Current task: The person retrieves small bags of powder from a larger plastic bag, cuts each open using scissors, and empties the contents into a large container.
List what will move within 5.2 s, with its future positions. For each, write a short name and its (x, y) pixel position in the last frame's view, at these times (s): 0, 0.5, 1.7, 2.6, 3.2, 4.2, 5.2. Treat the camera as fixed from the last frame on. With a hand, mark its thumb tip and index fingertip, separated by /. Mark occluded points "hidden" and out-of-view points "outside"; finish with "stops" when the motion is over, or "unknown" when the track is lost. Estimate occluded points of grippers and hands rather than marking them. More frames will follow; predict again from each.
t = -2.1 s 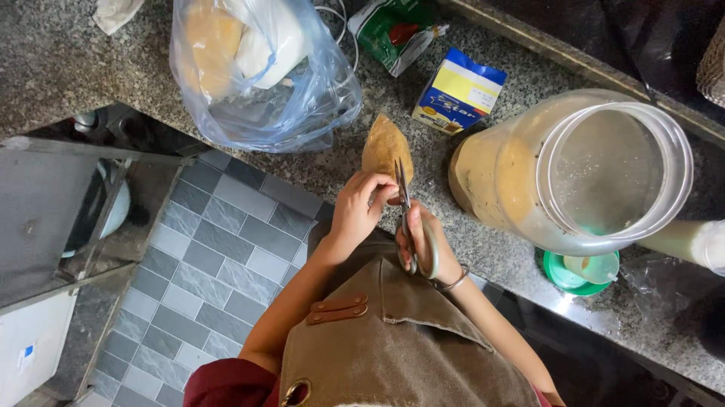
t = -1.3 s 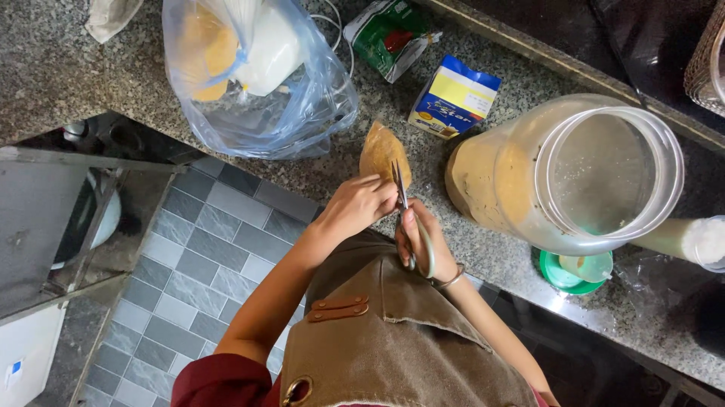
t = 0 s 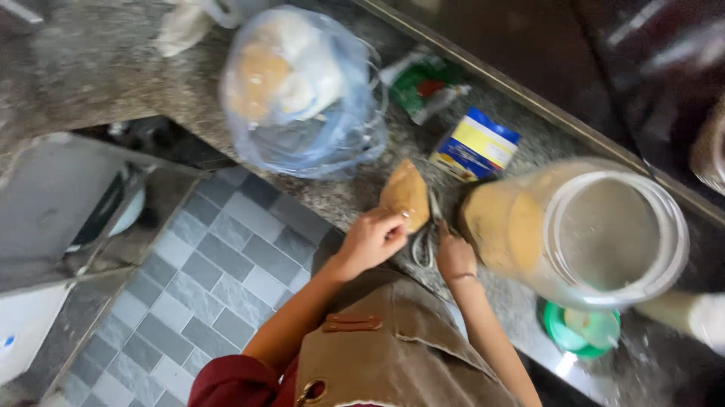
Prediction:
metal scissors: (431, 232) (421, 250) stops
left hand: (403, 231)/(398, 229) (402, 232)/(399, 229) (414, 220)/(401, 216) (415, 224)/(400, 218) (402, 223)/(395, 211) (409, 227)/(399, 213) (408, 237)/(398, 235)
right hand: (445, 247)/(445, 219) (412, 222)/(420, 212) (418, 222)/(424, 216) (423, 222)/(424, 220) (418, 223)/(423, 212) (416, 220)/(422, 215) (425, 219)/(433, 216)

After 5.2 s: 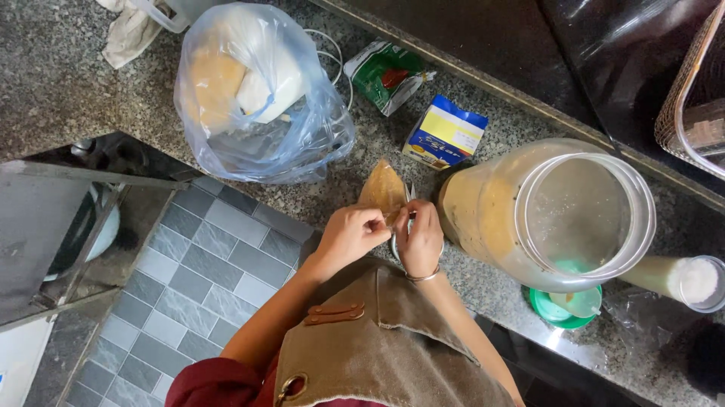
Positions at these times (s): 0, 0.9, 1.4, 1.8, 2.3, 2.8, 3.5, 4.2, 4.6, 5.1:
small clear bag of brown powder: (384, 191) (384, 199) (374, 190) (384, 200) (386, 202) (382, 218) (447, 176) (633, 146) (661, 151) (679, 213)
left hand: (387, 231)/(378, 230) (385, 228)/(386, 223) (376, 214)/(373, 210) (370, 201)/(360, 200) (368, 207)/(358, 197) (376, 252)/(373, 185) (445, 225)/(430, 150) (601, 177)/(664, 186) (648, 207)/(676, 217) (638, 245)/outside
right hand: (403, 211)/(410, 208) (397, 230)/(403, 225) (385, 219)/(392, 212) (397, 216)/(401, 214) (400, 223)/(402, 220) (408, 236)/(408, 234) (506, 321)/(497, 312) (634, 300)/(654, 289) (574, 236)/(715, 186) (584, 244)/(706, 215)

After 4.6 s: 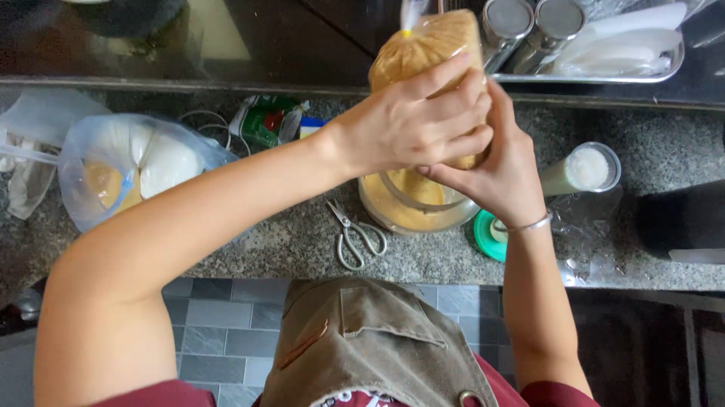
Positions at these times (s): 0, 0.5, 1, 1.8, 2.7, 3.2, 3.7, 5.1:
small clear bag of brown powder: (428, 74) (460, 110) (447, 116) (446, 111) (450, 130) (437, 114) (459, 118) (446, 110)
left hand: (449, 117)/(463, 114) (449, 148)/(445, 47) (422, 60)/(449, 46) (442, 11)/(453, 21) (418, 36)/(442, 34) outside outside outside
right hand: (423, 167)/(485, 79) (435, 170)/(494, 102) (444, 165)/(481, 94) (441, 174)/(480, 97) (461, 173)/(485, 109) (444, 168)/(466, 104) (477, 186)/(514, 149) (524, 163)/(538, 170)

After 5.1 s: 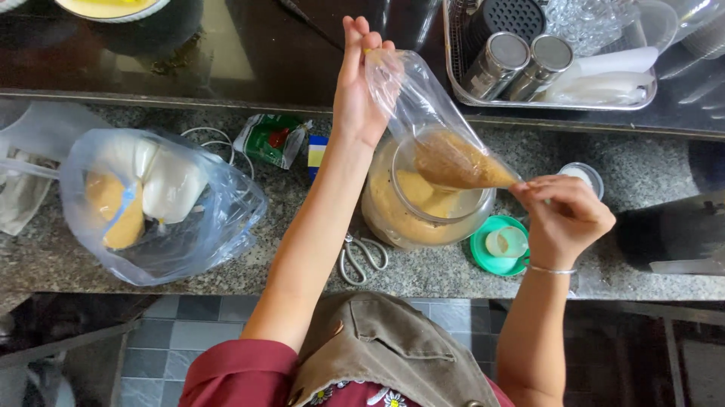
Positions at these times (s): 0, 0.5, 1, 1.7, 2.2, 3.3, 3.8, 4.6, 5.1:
small clear bag of brown powder: (442, 136) (433, 140) (431, 146) (439, 144) (429, 176) (452, 133) (456, 143) (470, 167) (473, 162)
left hand: (348, 32)/(359, 27) (352, 38)/(363, 34) (389, 42)/(406, 50) (393, 60)/(413, 78) (357, 221)/(376, 195) (430, 133)/(426, 119) (449, 141)/(448, 129) (428, 182)/(421, 154) (425, 194)/(410, 149)
right hand: (514, 185)/(527, 192) (497, 183)/(503, 187) (475, 189)/(474, 192) (466, 200)/(484, 133) (446, 155)/(452, 142) (470, 144)/(472, 123) (454, 108)/(456, 107) (480, 149)/(484, 141) unknown

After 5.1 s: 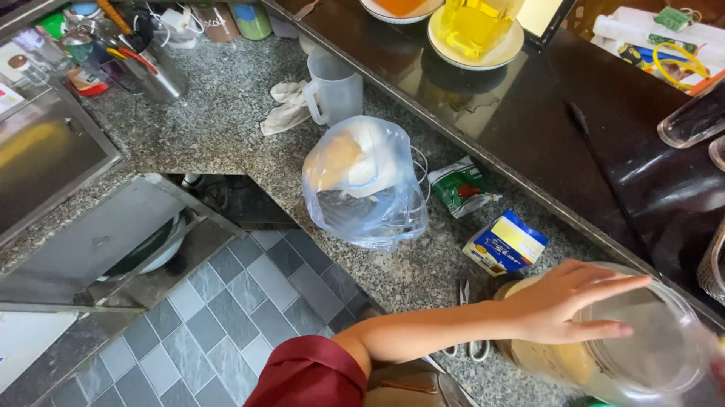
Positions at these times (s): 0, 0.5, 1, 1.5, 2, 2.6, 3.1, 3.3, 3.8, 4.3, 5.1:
small clear bag of brown powder: (668, 347) (683, 345) outside (668, 383) hidden hidden hidden hidden hidden hidden hidden
small clear bag of brown powder: (332, 161) (332, 161) (332, 161) (332, 161) (340, 157) (356, 176) (414, 289) (448, 292) (440, 303) (435, 299) (455, 298)
left hand: (625, 337)/(641, 289) (603, 327)/(610, 304) (549, 316)/(571, 288) (431, 257)/(434, 253) (359, 179)/(341, 152) (356, 199)/(349, 156) (409, 278)/(412, 263) (434, 309)/(445, 269) (458, 300)/(459, 281) (442, 293)/(448, 289) (466, 296)/(465, 289)

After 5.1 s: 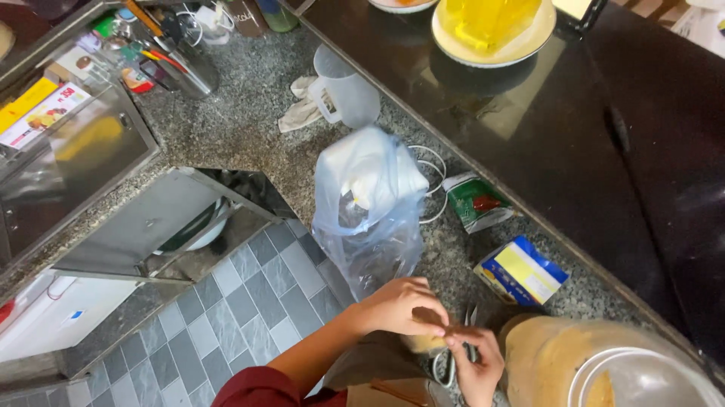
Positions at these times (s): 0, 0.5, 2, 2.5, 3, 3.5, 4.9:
metal scissors: (455, 350) (455, 350) (456, 354) (447, 374) (439, 366) (433, 343) (438, 347)
small clear bag of brown powder: (426, 335) (460, 330) (406, 289) (392, 307) (397, 302) (409, 309) (428, 324)
left hand: (437, 335)/(440, 326) (450, 314)/(448, 312) (425, 273)/(420, 268) (418, 294)/(425, 292) (421, 278)/(424, 273) (419, 287)/(423, 288) (429, 305)/(428, 298)
right hand: (449, 337)/(455, 335) (462, 331)/(465, 323) (442, 378)/(462, 370) (438, 401)/(466, 371) (416, 365)/(448, 343) (413, 347)/(446, 322) (415, 351)/(450, 323)

